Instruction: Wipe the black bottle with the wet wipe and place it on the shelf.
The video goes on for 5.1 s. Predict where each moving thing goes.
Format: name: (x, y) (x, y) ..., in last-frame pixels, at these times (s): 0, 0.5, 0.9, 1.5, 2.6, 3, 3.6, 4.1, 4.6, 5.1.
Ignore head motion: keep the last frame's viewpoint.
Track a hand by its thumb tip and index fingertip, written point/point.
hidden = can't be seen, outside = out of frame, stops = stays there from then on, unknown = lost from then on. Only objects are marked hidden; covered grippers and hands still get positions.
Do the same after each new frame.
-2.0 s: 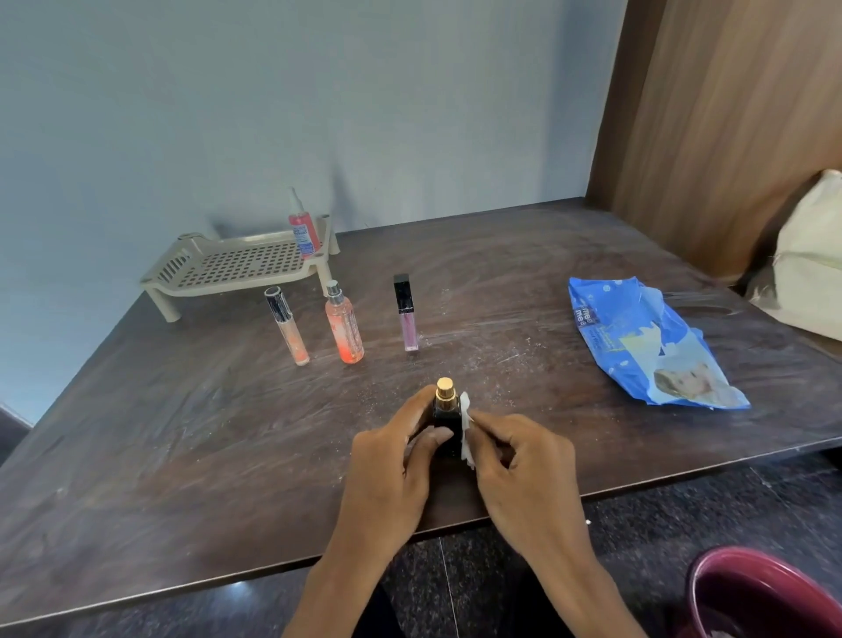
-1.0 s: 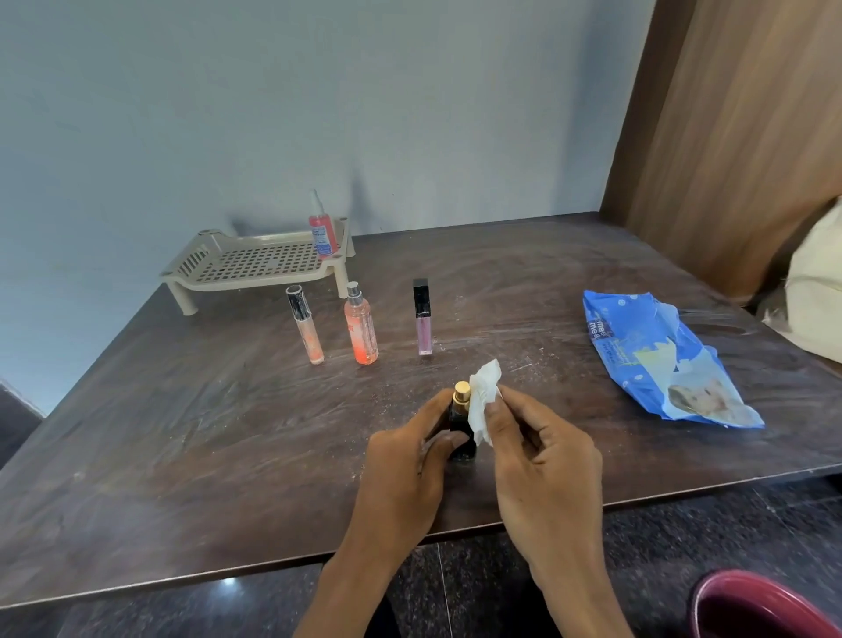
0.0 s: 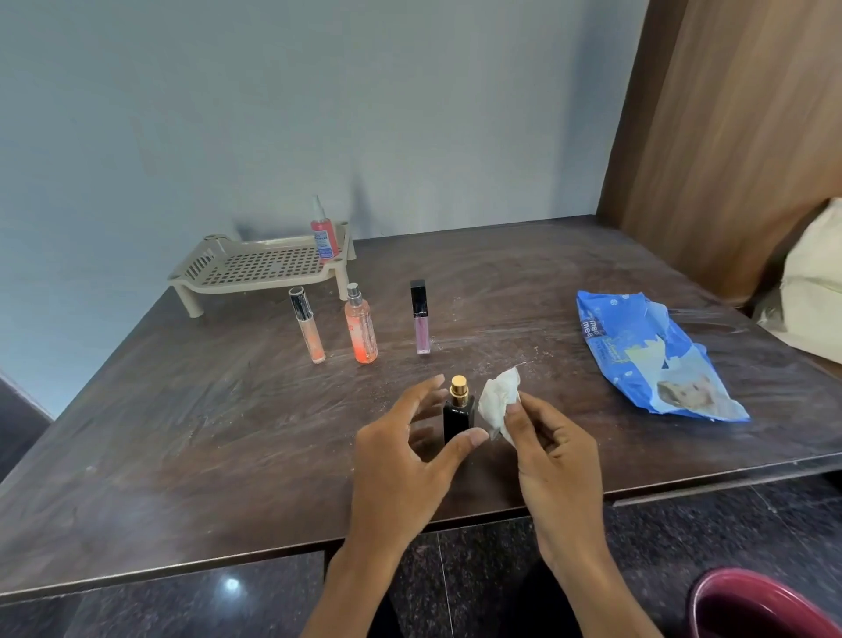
white wet wipe: (499, 401) (481, 397) (476, 411) (474, 425) (475, 405) (474, 401) (502, 398) (497, 400) (470, 413) (472, 430)
left hand: (488, 434)/(446, 369) (460, 422)/(460, 381) (460, 422)/(460, 383) (461, 419)/(454, 381) (461, 425)/(456, 379) (462, 426)/(456, 379) (465, 431)/(449, 372) (456, 432)/(448, 399) (453, 428)/(461, 392) (454, 426)/(467, 388)
right hand: (509, 402)/(505, 392) (487, 404)/(483, 383) (483, 417)/(475, 395) (478, 425)/(465, 418) (480, 408)/(478, 389) (480, 405)/(474, 386) (511, 402)/(510, 384) (509, 401)/(503, 388) (478, 420)/(470, 405) (473, 428)/(460, 430)

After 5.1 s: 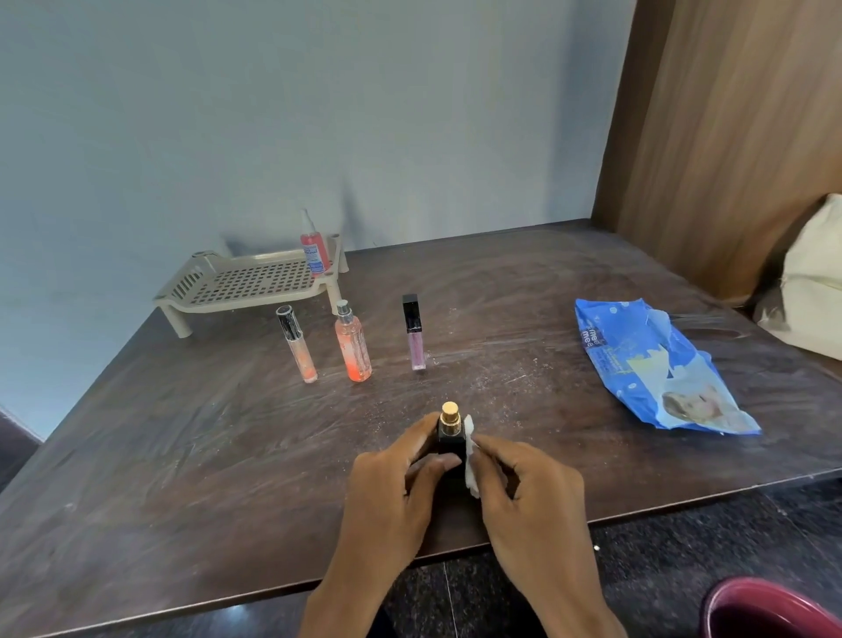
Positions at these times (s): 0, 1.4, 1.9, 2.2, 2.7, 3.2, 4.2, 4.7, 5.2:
white wet wipe: (470, 454) (463, 399) (495, 405) (501, 408) (499, 414) (476, 425) (464, 403) (492, 394) (504, 406)
left hand: (452, 450)/(463, 409) (450, 448)/(474, 406) (447, 454)/(455, 409) (489, 470)/(444, 410) (473, 456)/(458, 403) (450, 449)/(457, 406) (467, 452)/(451, 387) (452, 447)/(459, 406) (473, 456)/(452, 413)
right hand: (471, 451)/(458, 455) (471, 410)/(461, 395) (506, 403)/(503, 390) (511, 407)/(509, 395) (511, 414)/(505, 404) (482, 433)/(471, 418) (475, 407)/(462, 393) (499, 394)/(491, 381) (515, 405)/(506, 403)

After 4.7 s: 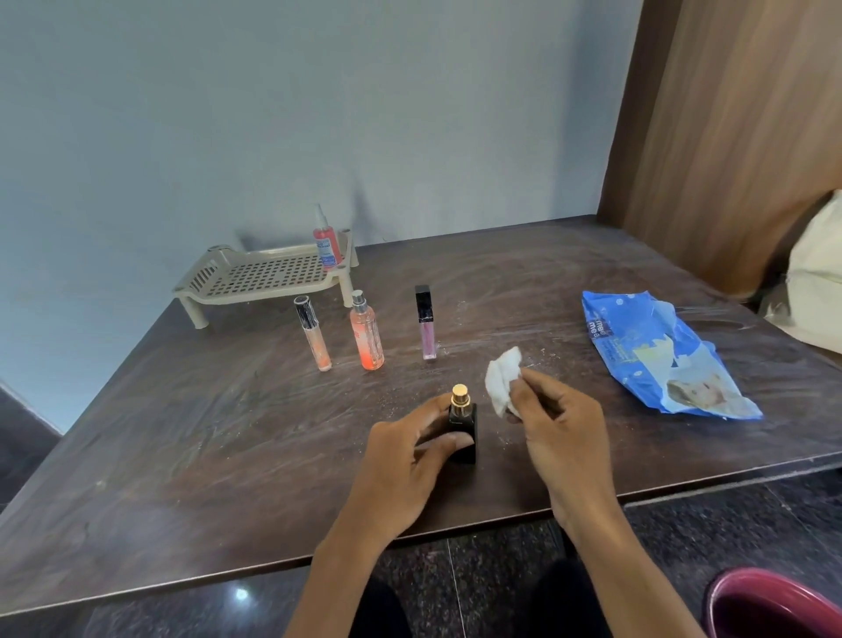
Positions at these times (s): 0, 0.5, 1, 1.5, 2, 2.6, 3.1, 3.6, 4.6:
black bottle with gold nozzle: (462, 422) (466, 426) (465, 434) (469, 432) (471, 433) (470, 434) (473, 433) (470, 435) (421, 396)
white wet wipe: (503, 380) (515, 391) (485, 403) (490, 396) (480, 383) (524, 435) (504, 416) (485, 393) (462, 436)
left hand: (464, 431)/(471, 391) (485, 438)/(464, 398) (464, 440)/(473, 412) (470, 442)/(477, 406) (473, 442)/(477, 401) (496, 449)/(469, 395) (494, 449)/(478, 399) (494, 441)/(471, 398) (435, 405)/(425, 380)
right hand: (509, 381)/(501, 368) (525, 391)/(516, 387) (497, 416)/(491, 395) (499, 402)/(492, 385) (492, 393)/(482, 379) (534, 439)/(528, 420) (516, 422)/(509, 397) (496, 397)/(486, 378) (469, 428)/(444, 419)

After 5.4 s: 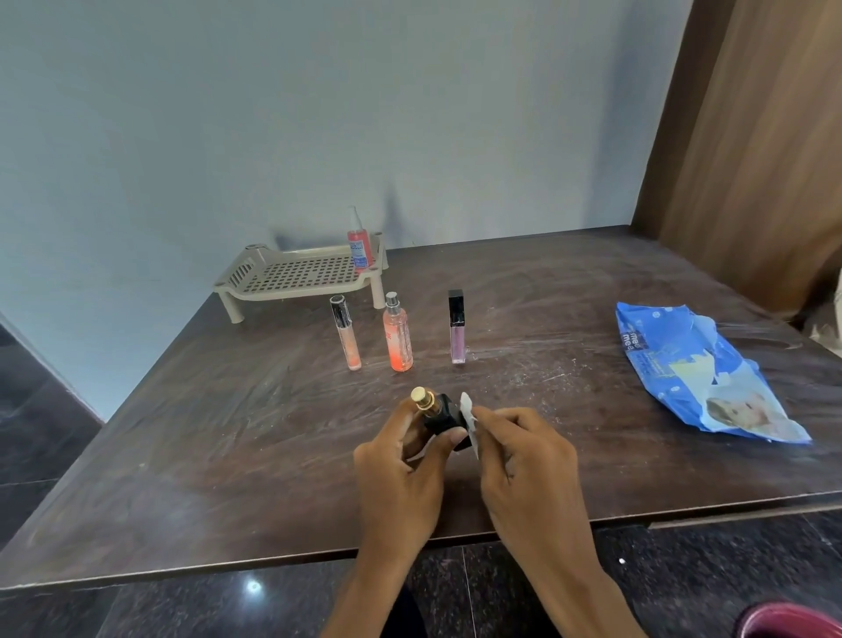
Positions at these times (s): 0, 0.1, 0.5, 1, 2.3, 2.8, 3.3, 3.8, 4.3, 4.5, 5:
black bottle with gold nozzle: (441, 414) (440, 413) (434, 412) (431, 410) (454, 423) (475, 424) (462, 429) (429, 440) (451, 439) stops
white wet wipe: (468, 420) (463, 414) (498, 411) (468, 419) (475, 422) (500, 423) (506, 425) (507, 424) (487, 427) (475, 426) (475, 420)
left hand: (468, 423)/(452, 397) (468, 423)/(453, 396) (450, 422)/(441, 398) (448, 418)/(443, 399) (472, 429)/(468, 405) (483, 433)/(489, 394) (497, 437)/(473, 390) (431, 457)/(437, 418) (455, 461)/(447, 431) (454, 463)/(444, 435) (449, 457)/(440, 432)
right hand: (477, 427)/(465, 405) (474, 425)/(464, 400) (507, 416)/(495, 396) (481, 422)/(463, 403) (487, 424)/(469, 402) (510, 422)/(498, 402) (514, 429)/(507, 409) (517, 429)/(510, 410) (498, 432)/(488, 409) (490, 432)/(480, 413) (486, 426)/(478, 409)

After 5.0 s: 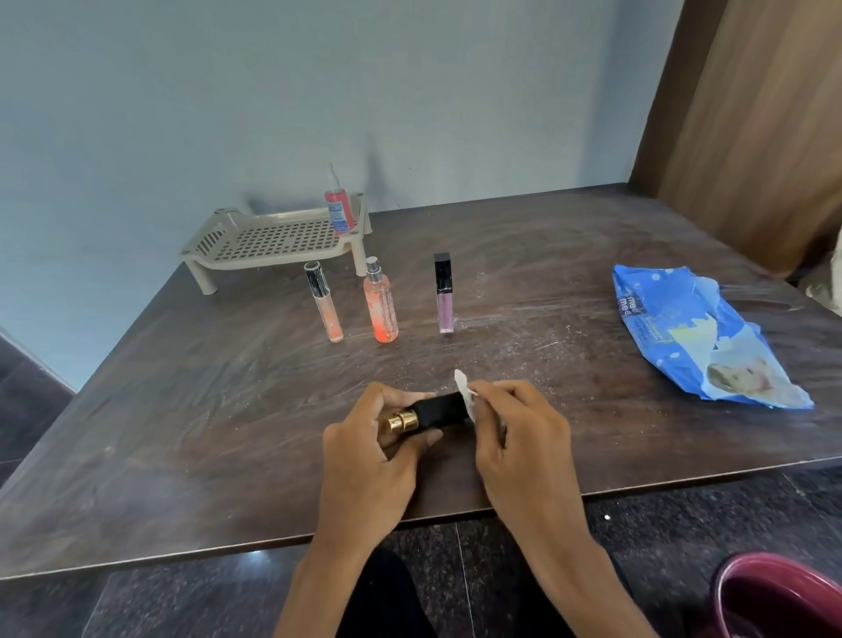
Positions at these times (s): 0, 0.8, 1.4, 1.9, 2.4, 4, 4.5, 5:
black bottle with gold nozzle: (433, 413) (428, 407) (434, 413) (426, 398) (424, 409) (257, 221) hidden hidden
white wet wipe: (464, 393) (474, 389) (460, 394) (458, 404) (458, 402) (488, 380) hidden hidden
left hand: (437, 433)/(426, 408) (427, 428)/(411, 400) (437, 435)/(430, 397) (453, 416)/(445, 372) (436, 431)/(429, 396) (256, 226)/(231, 184) unknown
right hand: (476, 400)/(468, 382) (488, 383)/(461, 380) (460, 401)/(452, 375) (454, 412)/(446, 381) (455, 406)/(450, 385) (487, 376)/(484, 369) unknown

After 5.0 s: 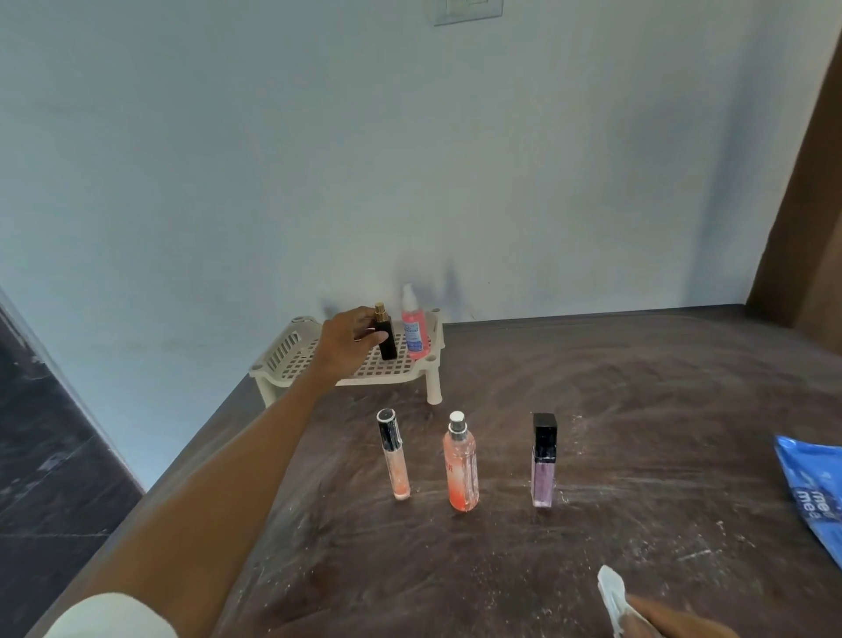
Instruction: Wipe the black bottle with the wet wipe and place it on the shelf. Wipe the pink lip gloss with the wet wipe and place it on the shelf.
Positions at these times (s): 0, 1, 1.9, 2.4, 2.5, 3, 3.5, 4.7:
white wet wipe: hidden hidden (727, 626) outside outside outside outside outside
pink lip gloss with black cap: (543, 460) (543, 460) (571, 501) outside outside outside outside hidden

